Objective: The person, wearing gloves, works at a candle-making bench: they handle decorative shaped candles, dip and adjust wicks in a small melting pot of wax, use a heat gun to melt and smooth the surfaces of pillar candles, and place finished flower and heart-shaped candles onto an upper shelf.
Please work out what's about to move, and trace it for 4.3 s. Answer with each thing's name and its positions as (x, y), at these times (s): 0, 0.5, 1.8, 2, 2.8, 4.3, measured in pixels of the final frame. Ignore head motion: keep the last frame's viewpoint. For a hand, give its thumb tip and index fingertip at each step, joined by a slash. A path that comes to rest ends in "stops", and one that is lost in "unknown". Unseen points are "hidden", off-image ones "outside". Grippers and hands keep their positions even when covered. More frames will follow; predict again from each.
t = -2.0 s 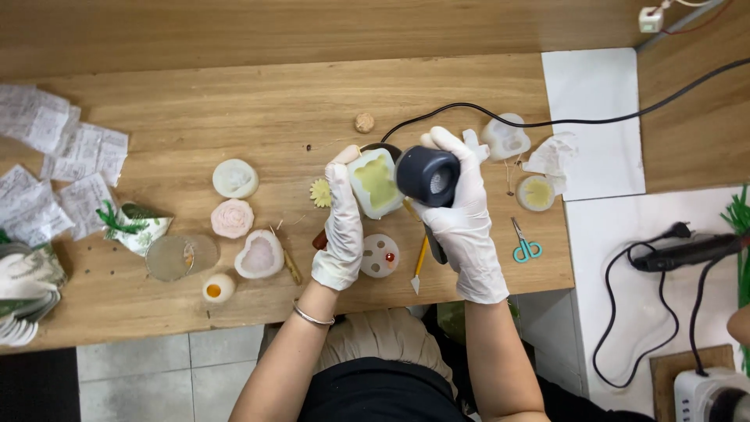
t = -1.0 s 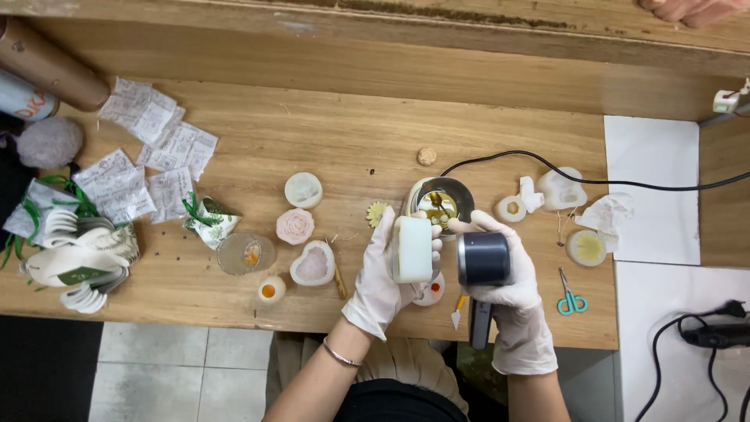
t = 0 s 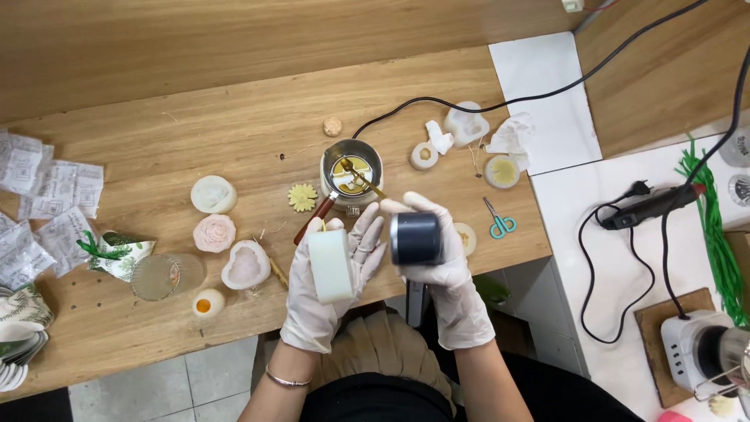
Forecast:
rectangular white silicone mold with wax: (332, 265) (327, 254) (271, 268) (285, 260) (360, 236) (300, 248)
dark blue handheld blower fan: (416, 249) (415, 259) (319, 299) (342, 292) (417, 235) (358, 260)
left hand: (313, 223)/(333, 226) (318, 207)/(338, 214) (309, 281)/(312, 249) (280, 221)/(304, 223) (370, 216)/(380, 205) (347, 250)/(335, 203)
right hand: (404, 283)/(407, 205) (395, 276)/(421, 208) (299, 323)/(335, 247) (327, 314)/(355, 240) (409, 260)/(406, 189) (348, 257)/(348, 212)

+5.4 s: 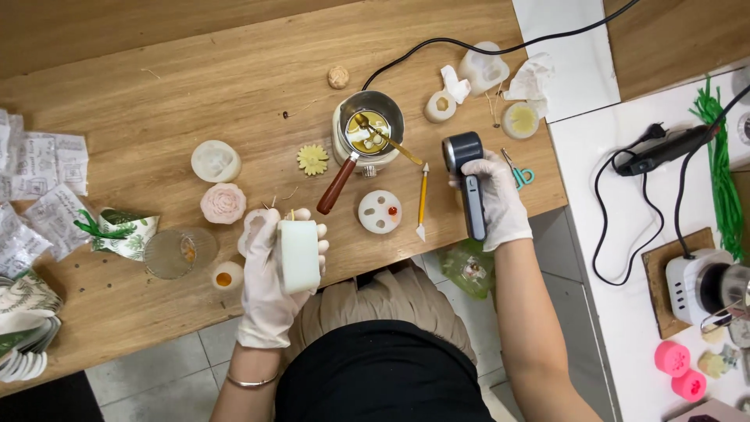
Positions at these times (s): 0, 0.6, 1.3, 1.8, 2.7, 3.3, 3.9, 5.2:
rectangular white silicone mold with wax: (299, 256) (312, 265) (314, 257) (302, 252) (273, 259) (271, 259) (250, 263) (260, 259)
dark blue handheld blower fan: (468, 173) (478, 166) (485, 176) (482, 177) (450, 154) (463, 139) stops
long gold spoon: (390, 141) (390, 141) (390, 141) (390, 141) (390, 141) (380, 122) (398, 118) (396, 114)
left hand: (265, 214)/(301, 217) (274, 236)/(304, 228) (279, 227)/(309, 222) (267, 222)/(298, 217) (234, 230)/(267, 222) (230, 227)/(266, 219) (210, 234)/(246, 226) (217, 231)/(254, 222)
right hand: (470, 167)/(468, 150) (475, 187)/(447, 151) (478, 200)/(450, 159) (476, 200)/(450, 158) (434, 168)/(466, 139) (396, 127)/(396, 114) (420, 117)/(411, 116) (414, 113)/(406, 113)

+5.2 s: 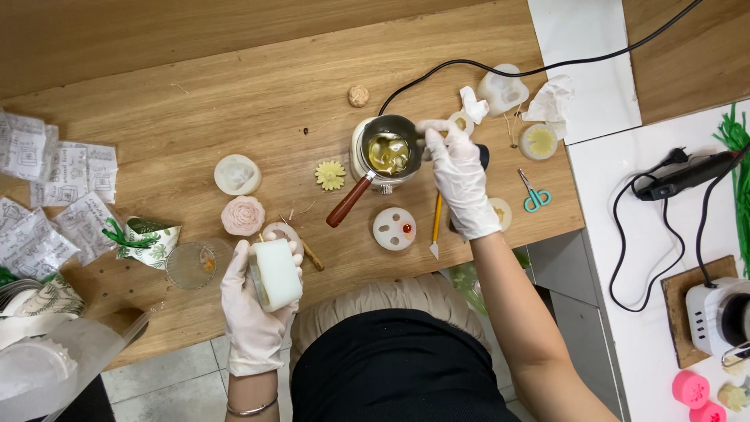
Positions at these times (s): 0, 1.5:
long gold spoon: (414, 137) (412, 155)

